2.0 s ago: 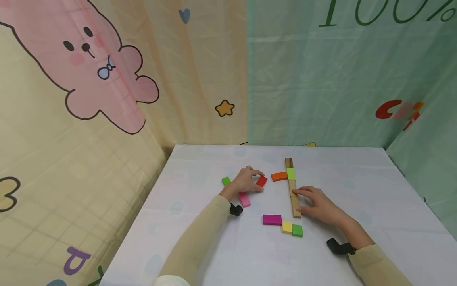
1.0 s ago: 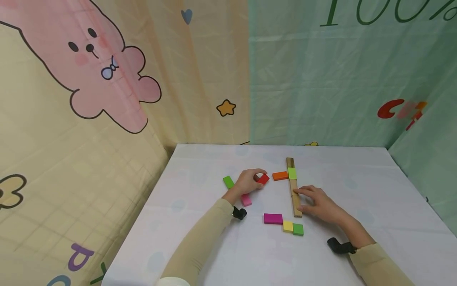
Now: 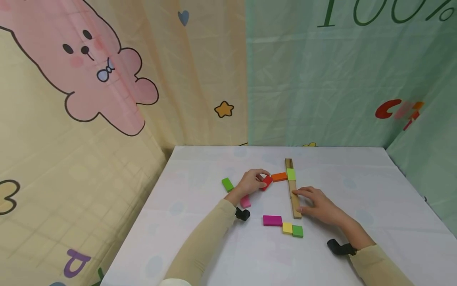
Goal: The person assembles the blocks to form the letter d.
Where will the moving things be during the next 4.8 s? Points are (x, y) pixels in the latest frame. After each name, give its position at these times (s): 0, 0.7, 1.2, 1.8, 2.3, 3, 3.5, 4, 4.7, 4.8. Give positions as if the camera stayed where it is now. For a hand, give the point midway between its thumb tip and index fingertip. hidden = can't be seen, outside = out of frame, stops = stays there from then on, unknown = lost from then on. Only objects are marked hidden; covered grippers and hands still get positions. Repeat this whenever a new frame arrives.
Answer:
left hand: (267, 181) (266, 181) (266, 180) (266, 180) (264, 177) (253, 179) (247, 187) (245, 194) (244, 199) (244, 200)

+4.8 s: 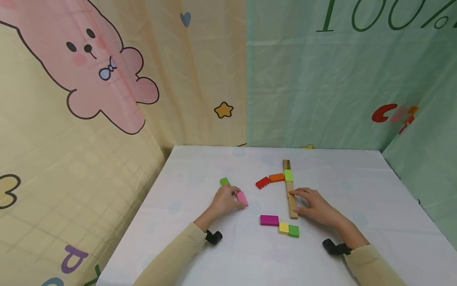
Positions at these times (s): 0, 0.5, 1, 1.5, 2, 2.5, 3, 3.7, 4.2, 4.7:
pink block: (242, 199) (244, 198) (244, 198) (246, 197) (249, 194) (252, 193) stops
left hand: (243, 200) (244, 199) (245, 199) (246, 196) (248, 192) (251, 190) stops

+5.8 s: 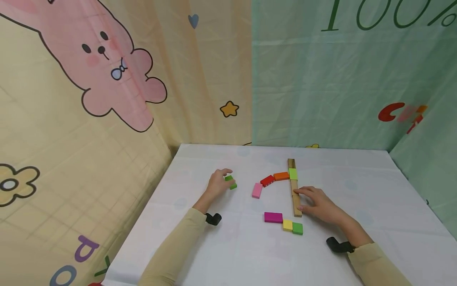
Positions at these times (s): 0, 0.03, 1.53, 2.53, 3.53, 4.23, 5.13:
long green block: (231, 182) (231, 182) (231, 181) (235, 191) (244, 199) (254, 204) (257, 207)
left hand: (232, 177) (231, 178) (231, 181) (233, 187) (241, 196) (251, 200) (254, 202)

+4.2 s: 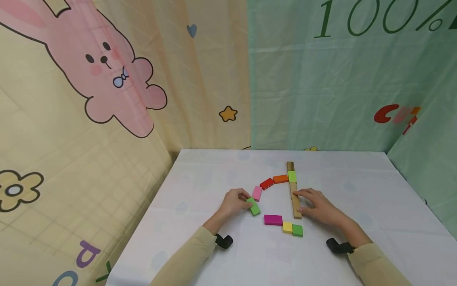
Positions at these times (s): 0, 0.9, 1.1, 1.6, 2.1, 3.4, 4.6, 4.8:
left hand: (250, 203) (254, 204) (254, 205) (253, 203) (255, 197) (260, 200) unknown

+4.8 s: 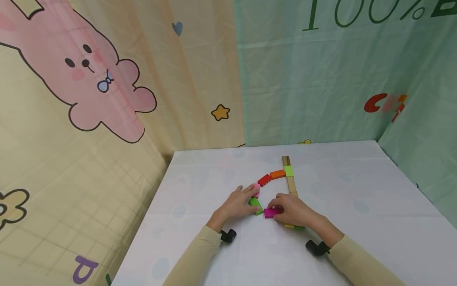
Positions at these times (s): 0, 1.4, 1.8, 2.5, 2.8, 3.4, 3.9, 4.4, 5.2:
yellow cube: (289, 226) (289, 226) (289, 226) (289, 221) (289, 222) (288, 217) stops
right hand: (269, 216) (275, 212) (280, 217) (286, 226) (286, 228) (284, 222) (282, 218) stops

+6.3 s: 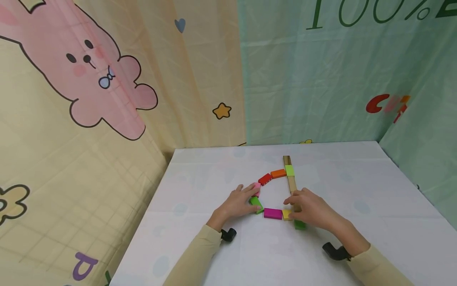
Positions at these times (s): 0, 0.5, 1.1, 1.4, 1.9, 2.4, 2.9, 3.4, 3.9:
green cube: (300, 225) (300, 225) (300, 225) (300, 225) (299, 223) (300, 223) (300, 221) (298, 218) (298, 215)
right hand: (286, 214) (292, 213) (296, 218) (296, 223) (297, 227) (298, 226) (297, 224) (296, 222) (295, 220)

